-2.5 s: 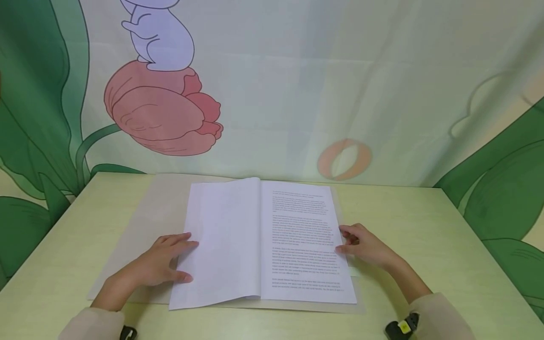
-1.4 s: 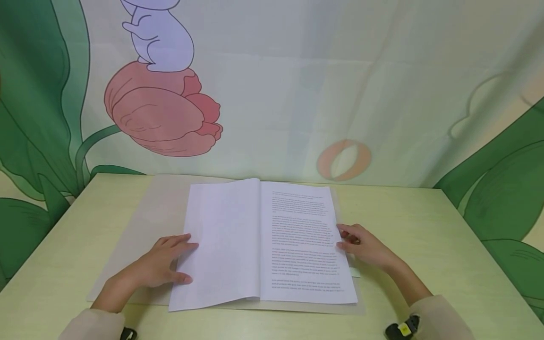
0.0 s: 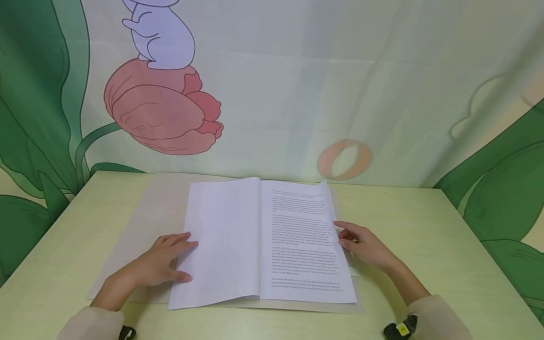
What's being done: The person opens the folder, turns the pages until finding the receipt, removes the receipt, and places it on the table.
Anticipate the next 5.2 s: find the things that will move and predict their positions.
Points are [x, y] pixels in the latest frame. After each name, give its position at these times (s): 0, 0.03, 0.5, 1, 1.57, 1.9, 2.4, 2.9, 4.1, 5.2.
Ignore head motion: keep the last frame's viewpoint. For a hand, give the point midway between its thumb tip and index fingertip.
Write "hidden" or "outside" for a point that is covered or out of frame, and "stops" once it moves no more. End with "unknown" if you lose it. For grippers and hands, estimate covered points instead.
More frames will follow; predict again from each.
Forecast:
white printed page: [302, 240] [302, 240] [302, 240] [301, 240] [302, 239] [301, 239] [301, 238] [302, 238] [299, 235] [280, 232]
right hand: [331, 228] [331, 228] [331, 228] [328, 229] [325, 231] [325, 229] [321, 229] [316, 229] [303, 229] [286, 232]

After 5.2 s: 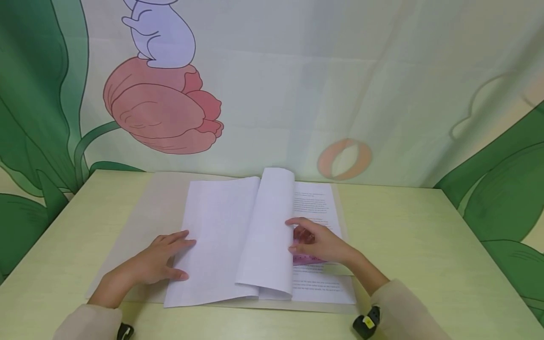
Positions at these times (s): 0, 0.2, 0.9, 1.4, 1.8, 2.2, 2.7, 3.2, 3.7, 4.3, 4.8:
white printed page: [280, 231] [272, 231] [253, 233] [246, 233] [241, 234] [234, 236] [227, 238] [224, 238] stops
right hand: [286, 232] [283, 232] [275, 233] [270, 235] [267, 237] [265, 237] [260, 238] [260, 236] [259, 235] [261, 234] [280, 233]

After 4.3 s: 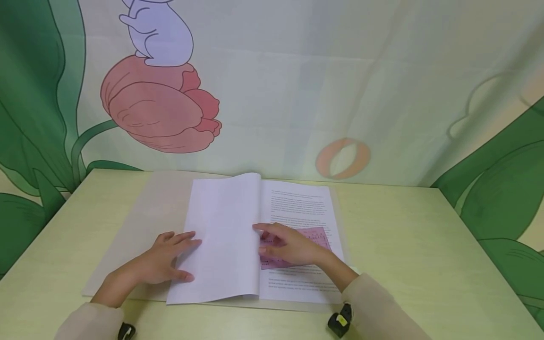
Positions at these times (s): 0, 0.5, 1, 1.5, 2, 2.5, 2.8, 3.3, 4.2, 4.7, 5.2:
right hand: [259, 234] [278, 232] [281, 234] [289, 225] [308, 219] [322, 220] [321, 224] [320, 229] stops

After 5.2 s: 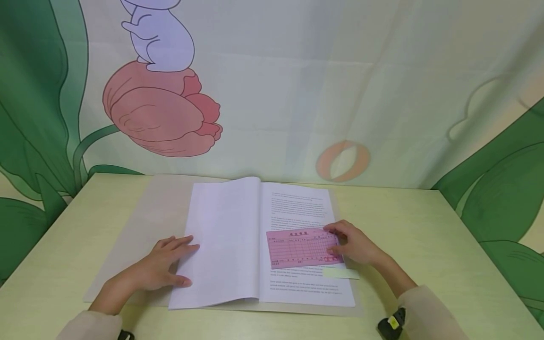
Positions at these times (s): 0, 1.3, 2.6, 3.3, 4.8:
pink paper receipt: [304, 247] [305, 252] [319, 242] [339, 236] [384, 237]
right hand: [321, 234] [327, 233] [343, 222] [361, 217] [401, 221]

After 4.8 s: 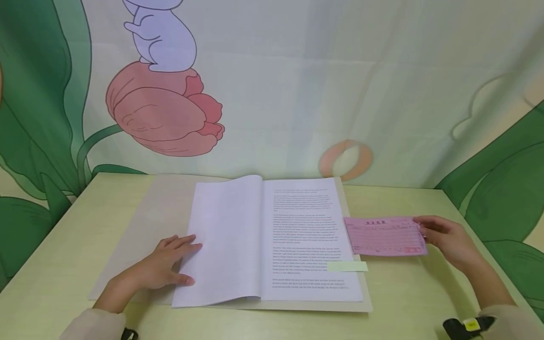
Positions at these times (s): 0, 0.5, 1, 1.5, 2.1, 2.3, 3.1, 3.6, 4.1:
pink paper receipt: [386, 236] [402, 246] stops
right hand: [404, 221] [419, 229] [421, 233] [422, 235] [423, 237] stops

